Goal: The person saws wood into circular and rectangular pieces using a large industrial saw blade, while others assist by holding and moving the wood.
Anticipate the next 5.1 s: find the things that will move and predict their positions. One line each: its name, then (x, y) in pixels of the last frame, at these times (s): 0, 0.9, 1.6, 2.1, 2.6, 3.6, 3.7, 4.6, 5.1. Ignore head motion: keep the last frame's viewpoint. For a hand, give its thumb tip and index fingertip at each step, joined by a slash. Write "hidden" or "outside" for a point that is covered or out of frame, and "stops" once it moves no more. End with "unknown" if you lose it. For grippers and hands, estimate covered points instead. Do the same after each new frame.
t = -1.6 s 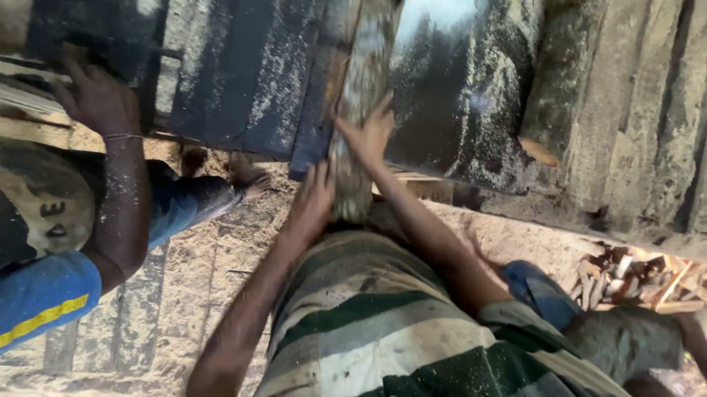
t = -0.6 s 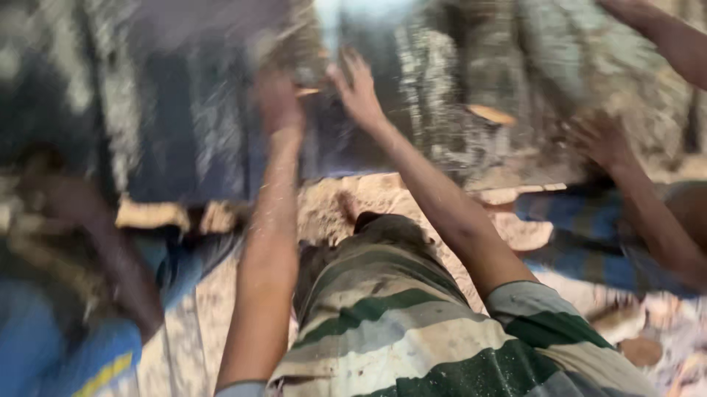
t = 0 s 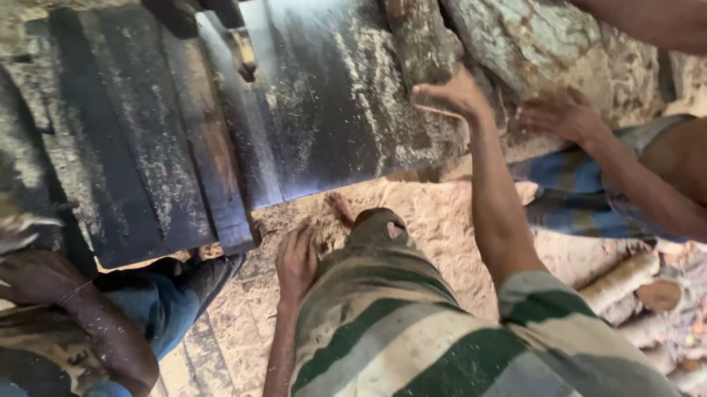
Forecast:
slender gray log with a knot: (425, 50) (301, 287) (249, 258) (243, 151) (222, 105) hidden hidden (353, 125) (219, 311)
left hand: (310, 235)/(308, 222) (355, 316)/(322, 284) (324, 289)/(309, 267) (315, 207)/(289, 194) (275, 127)/(269, 137) (282, 292)/(282, 292) (278, 322)/(280, 322) (277, 299)/(271, 286) (317, 334)/(286, 301)
right hand: (414, 93)/(448, 61) (333, 291)/(351, 259) (306, 268)/(314, 243) (288, 190)/(302, 152) (244, 104)/(260, 73) unknown

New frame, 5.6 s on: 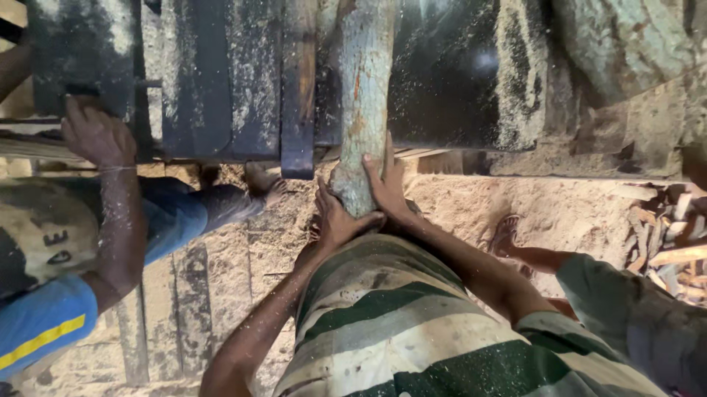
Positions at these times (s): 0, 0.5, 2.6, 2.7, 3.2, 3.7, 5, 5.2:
slender gray log with a knot: (365, 99) (362, 47) (404, 33) (410, 62) (332, 108) (330, 57) outside outside
thick bent log with rough bark: (621, 44) (621, 44) (621, 44) (621, 44) (621, 44) (621, 44) (621, 44) (612, 99)
left hand: (379, 217)/(319, 180) (377, 131)/(329, 110) (320, 209)/(311, 198) (342, 202)/(331, 182) (336, 242)/(309, 197) (332, 152)/(305, 102) (360, 115)/(355, 92) (402, 177)/(401, 166)
right hand: (368, 158)/(389, 134) (370, 66)/(390, 45) (404, 17)/outside (393, 37)/(424, 4) (308, 152)/(358, 111) (308, 57)/(365, 35) (626, 132)/(625, 126) (638, 93)/(639, 94)

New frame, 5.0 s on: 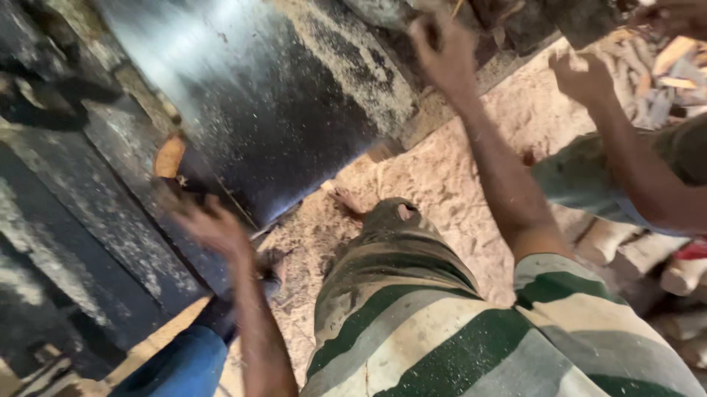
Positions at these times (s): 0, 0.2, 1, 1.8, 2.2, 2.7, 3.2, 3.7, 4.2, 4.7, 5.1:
thick bent log with rough bark: (387, 11) outside outside (330, 139) (296, 197) (266, 205) (244, 203) (165, 188) (105, 111) (83, 125) (48, 156)
left hand: (209, 197)/(182, 190) (290, 207)/(283, 198) (333, 245)/(326, 242) (330, 193)/(353, 176) (304, 258)/(311, 239) (285, 251)/(290, 236) (283, 230)/(296, 213) (224, 188)/(231, 186) (143, 113)/(169, 129) (195, 108)/(193, 149) (168, 119)/(187, 116)
right hand: (418, 25)/(416, 16) outside outside (392, 167)/(386, 128) (362, 184)/(354, 192) (335, 173)/(328, 183) (325, 175)/(322, 165) (263, 148)/(256, 115) (182, 71)/(189, 56) (181, 75)/(195, 51) (196, 65)/(196, 47)

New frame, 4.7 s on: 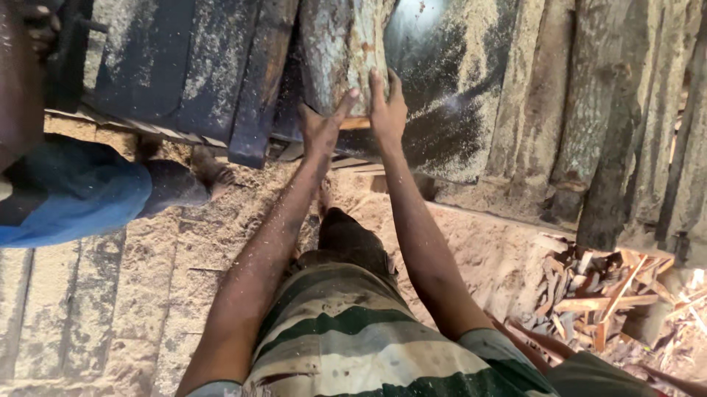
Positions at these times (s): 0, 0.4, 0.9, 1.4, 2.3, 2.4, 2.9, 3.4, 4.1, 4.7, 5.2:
thick bent log with rough bark: (345, 50) (345, 61) (344, 57) (377, 9) (454, 197) (454, 197) (467, 224) (303, 290) (305, 210) (334, 85) (333, 84)
left hand: (355, 100)/(299, 107) (358, 97)/(341, 96) (370, 71)/(335, 72) (350, 194)/(337, 183) (286, 297)/(278, 276) (293, 299)/(288, 276) (307, 306)/(304, 288) (277, 308)/(257, 287) (292, 242)/(268, 213) (302, 89)/(293, 76) (307, 137)/(293, 103)
right hand: (376, 78)/(389, 73) (393, 86)/(397, 75) (407, 61)/(398, 54) outside (484, 147)/(477, 139) (499, 144)/(495, 135) (431, 153)/(496, 136) (327, 281)/(370, 247) (346, 218)/(372, 194) (368, 70)/(392, 50) (364, 93)/(375, 72)

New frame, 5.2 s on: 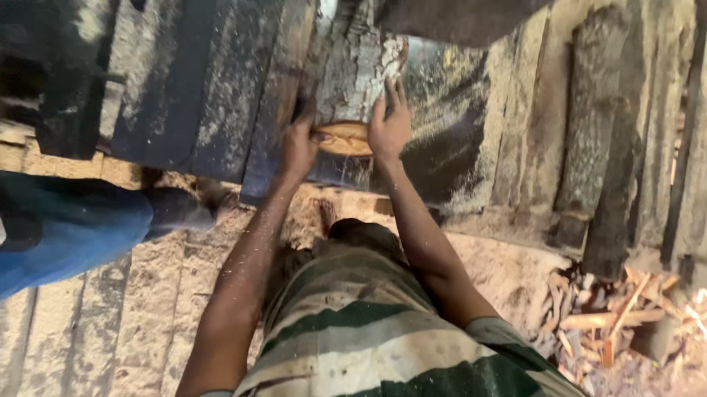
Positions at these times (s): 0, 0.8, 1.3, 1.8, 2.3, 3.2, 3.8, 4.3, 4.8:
thick bent log with rough bark: (356, 75) (361, 31) outside outside (401, 179) (308, 171) (300, 134) (289, 129) (293, 98)
long dark wooden guide strip: (278, 105) (278, 105) (254, 131) (233, 147) (235, 120) stops
left hand: (324, 133)/(313, 99) (299, 214)/(294, 205) (242, 233)/(233, 227) (219, 243)/(183, 240) (332, 299)/(316, 252) (247, 292)/(253, 237) (256, 229)/(242, 184) (243, 173)/(237, 155) (239, 127)/(251, 114)
right hand: (381, 89)/(390, 71) (408, 12)/outside (319, 122)/(318, 114) (264, 192)/(265, 166) (422, 153)/(430, 136) (327, 158)/(342, 143) (316, 154)/(337, 133) (321, 168)/(325, 153) (329, 145)/(326, 135)

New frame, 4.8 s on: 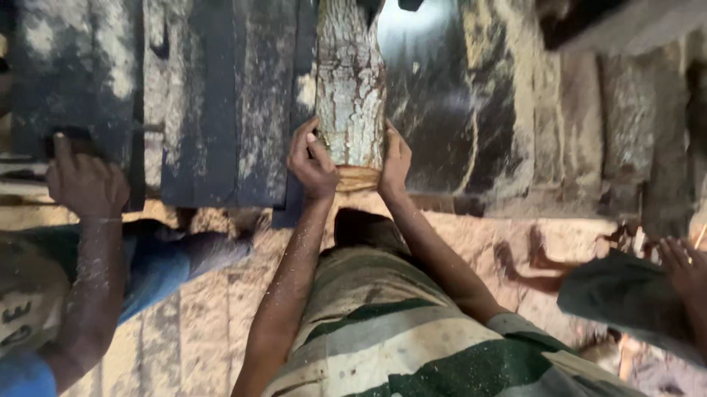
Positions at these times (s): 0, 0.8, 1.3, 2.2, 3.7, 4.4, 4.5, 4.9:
thick bent log with rough bark: (350, 88) (344, 47) hidden hidden (428, 243) stops
long dark wooden guide strip: (300, 105) (300, 105) (300, 105) (284, 174) (295, 288) (289, 276) (284, 256) (315, 194)
left hand: (310, 134)/(316, 117) (307, 182)/(307, 176) (306, 279)/(301, 274) (242, 276)/(284, 261) (310, 346)/(279, 341) (311, 344)/(285, 347) (303, 323)/(280, 318) (328, 281)/(321, 271)
right hand: (393, 130)/(385, 119) (395, 32)/(386, 26) (412, 31)/(410, 32) (273, 221)/(293, 182) (301, 223)/(295, 199) (263, 279)/(270, 254) (293, 265)/(296, 241) (330, 193)/(333, 165)

